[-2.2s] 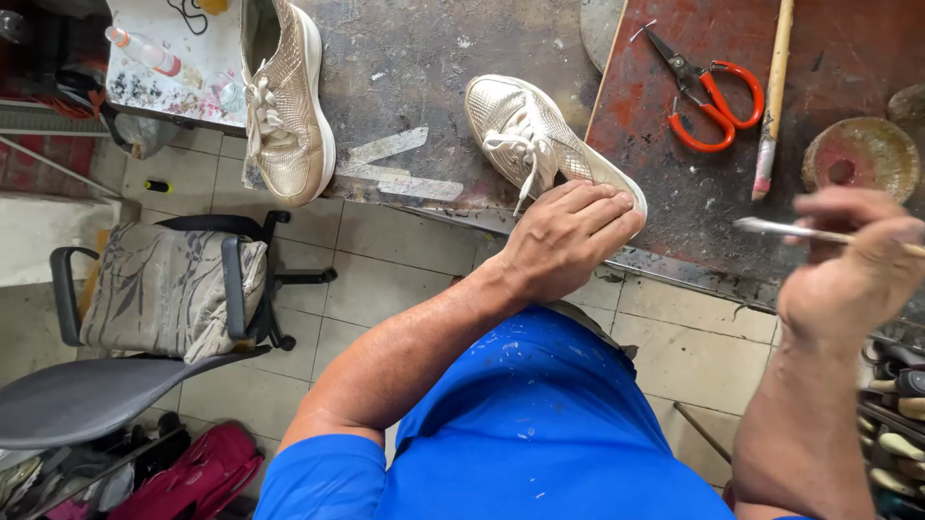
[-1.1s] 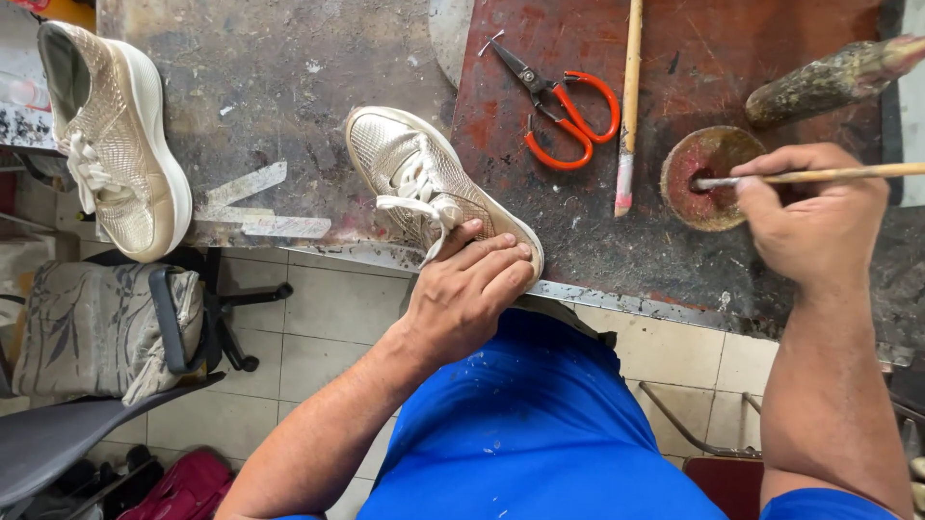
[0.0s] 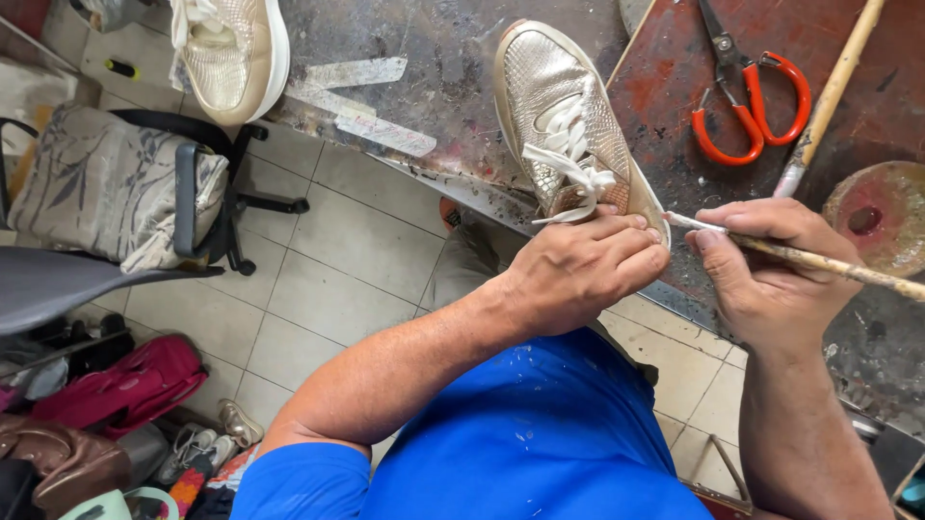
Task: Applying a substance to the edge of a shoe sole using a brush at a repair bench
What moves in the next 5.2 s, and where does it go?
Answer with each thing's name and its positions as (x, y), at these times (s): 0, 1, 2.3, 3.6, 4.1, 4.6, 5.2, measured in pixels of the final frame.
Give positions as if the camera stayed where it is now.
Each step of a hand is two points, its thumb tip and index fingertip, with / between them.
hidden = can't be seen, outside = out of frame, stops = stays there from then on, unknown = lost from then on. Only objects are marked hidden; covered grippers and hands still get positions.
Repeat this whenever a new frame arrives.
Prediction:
thin wooden brush with white tip: (798, 256) (782, 239) (781, 259) (799, 268) outside outside (799, 254)
right hand: (698, 224)/(728, 228) (671, 200)/(692, 208) (671, 206)/(692, 226) (693, 236)/(694, 251) outside outside (725, 228)/(746, 231)

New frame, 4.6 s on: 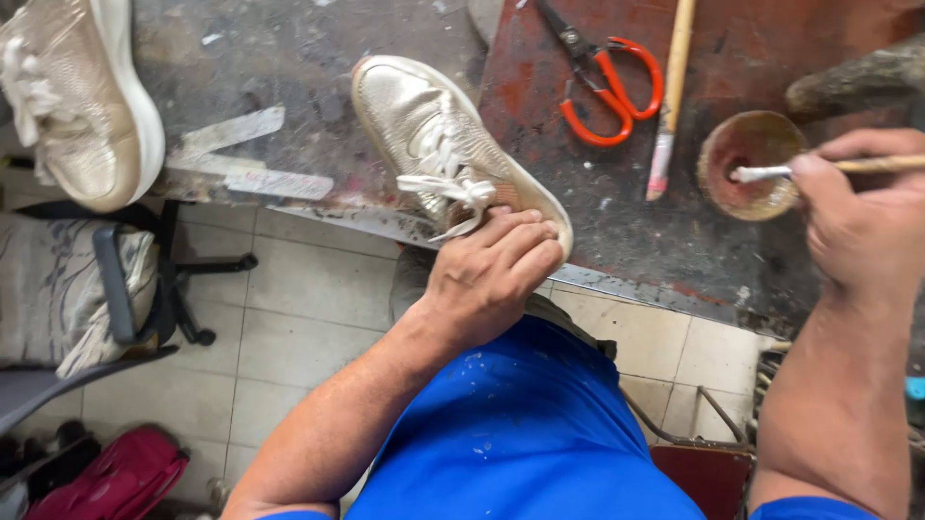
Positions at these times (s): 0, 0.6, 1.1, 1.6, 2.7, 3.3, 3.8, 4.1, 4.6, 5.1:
thin wooden brush with white tip: (835, 168) (677, 218) (671, 221) (668, 219) (662, 210) (648, 237) (686, 231) (662, 226) (844, 172) (790, 184)
left hand: (537, 246)/(559, 250) (545, 245)/(553, 244) (549, 246)/(552, 247) (546, 249)/(551, 248) (543, 246)/(551, 247) (535, 240)/(537, 257) (544, 245)/(552, 251) (535, 241)/(544, 256) (541, 246)/(564, 242) (544, 243)/(544, 245)
right hand: (803, 154)/(834, 148) (612, 207)/(629, 206) (585, 209)/(605, 212) (586, 208)/(601, 214) (566, 191)/(590, 198) (554, 201)/(557, 216) (576, 205)/(592, 207) (562, 199)/(580, 204) (809, 147)/(835, 151) (792, 167)/(780, 177)

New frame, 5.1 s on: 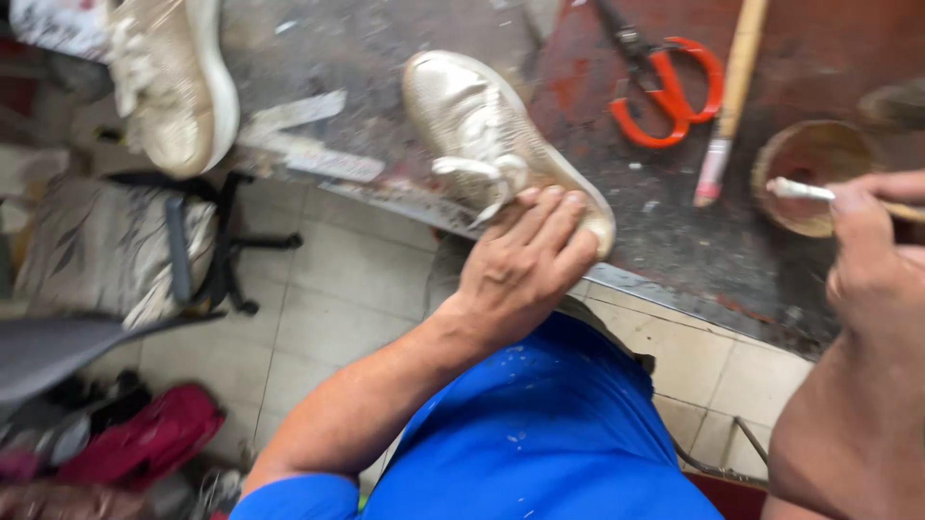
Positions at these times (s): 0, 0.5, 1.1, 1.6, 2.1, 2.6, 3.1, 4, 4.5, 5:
thin wooden brush with white tip: (856, 199) (690, 191) (715, 214) (722, 196) (725, 228) (735, 182) (746, 197) (740, 204) (738, 214) (732, 213)
right hand: (859, 181)/(845, 191) (610, 176)/(636, 176) (627, 205)/(641, 214) (631, 194)/(648, 206) (622, 207)/(644, 215) (642, 196)/(657, 202) (650, 203)/(660, 211) (644, 203)/(663, 208) (653, 219)/(674, 216) (640, 218)/(664, 213)

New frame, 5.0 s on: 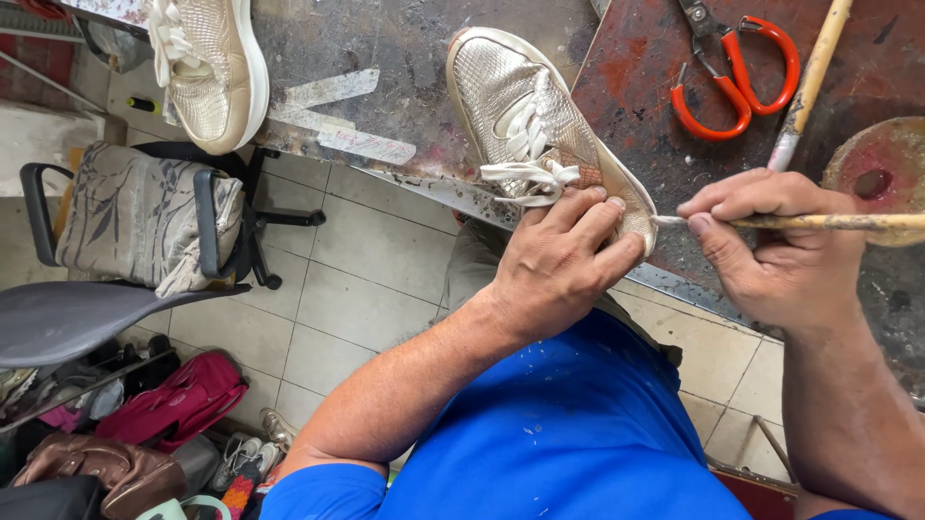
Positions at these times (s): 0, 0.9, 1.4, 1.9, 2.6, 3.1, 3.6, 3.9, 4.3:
gold sneaker with white sole: (541, 137) (532, 141) (499, 184) (462, 174) (406, 127) (408, 126) (425, 125) stops
thin wooden brush with white tip: (795, 221) (776, 249) (685, 181) (657, 222) (441, 225) (438, 317) (529, 181) (535, 169) (519, 206)
left hand: (622, 231)/(626, 243) (612, 234)/(613, 246) (540, 273)/(568, 282) (484, 300)/(424, 199) (390, 228)/(372, 130) (420, 221)/(385, 121) (448, 212)/(426, 170) (452, 210)/(437, 152) (448, 207)/(434, 152)
right hand: (688, 219)/(717, 216) (661, 216)/(676, 230) (637, 227)/(622, 187) (547, 289)/(569, 192) (446, 287)/(426, 152) (437, 280)/(442, 240) (475, 208)/(480, 171) (484, 204)/(485, 164) (489, 241)/(510, 167)

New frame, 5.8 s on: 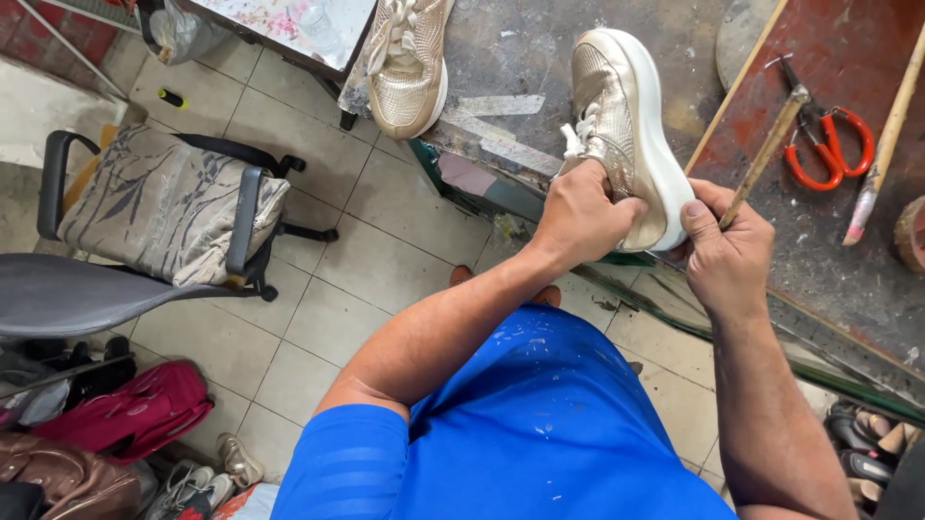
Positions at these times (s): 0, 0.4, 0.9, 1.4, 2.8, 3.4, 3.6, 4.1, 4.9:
gold sneaker with white sole: (626, 137) (656, 118) (670, 121) (663, 117) (691, 125) (872, 272) (777, 320) (629, 346) (555, 434)
thin wooden brush with white tip: (754, 170) (793, 155) (879, 221) (852, 170) (866, 263) outside (892, 227) (743, 267) (667, 390)
left hand: (642, 204)/(615, 198) (649, 257)/(709, 211) (689, 209)/(700, 208) (673, 209)/(697, 206) (668, 201)/(734, 198) outside/(920, 242) (878, 303)/(836, 223) (663, 284)/(640, 247) (568, 363)/(571, 335)
right hand: (687, 201)/(678, 183) (722, 185)/(705, 182) (830, 185)/(821, 204) (747, 158)/(754, 161) (805, 257)/(808, 248) (864, 312)/(880, 207) (819, 290)/(767, 249) (676, 296)/(660, 273) (593, 396)/(598, 357)

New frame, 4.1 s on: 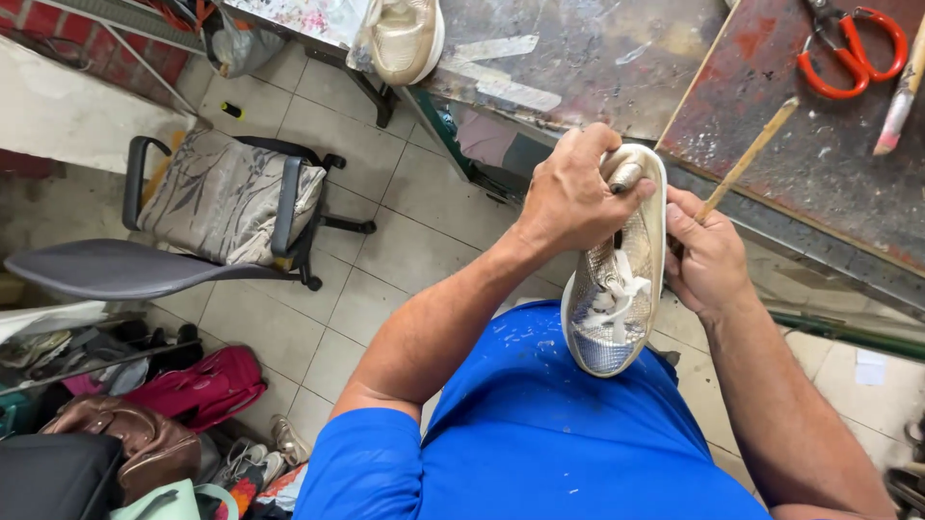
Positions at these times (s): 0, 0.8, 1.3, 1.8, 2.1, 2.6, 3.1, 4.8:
gold sneaker with white sole: (619, 263) (543, 354) (566, 378) (603, 361) (654, 323) (660, 294) (683, 226) outside
thin wooden brush with white tip: (737, 170) (658, 304) (683, 326) (728, 307) (783, 279) (774, 259) (752, 275) (765, 149)
left hand: (644, 187)/(619, 153) (548, 273)/(554, 250) (592, 310)/(587, 273) (637, 287)/(627, 250) (700, 314)/(659, 205) (703, 273)/(667, 180) (717, 204)/(657, 114) outside
right hand: (668, 210)/(651, 190) (582, 316)/(588, 279) (611, 326)/(609, 295) (652, 310)/(649, 283) (697, 276)/(707, 248) (705, 280)/(698, 258) (713, 288)/(705, 264) (783, 177)/(763, 163)

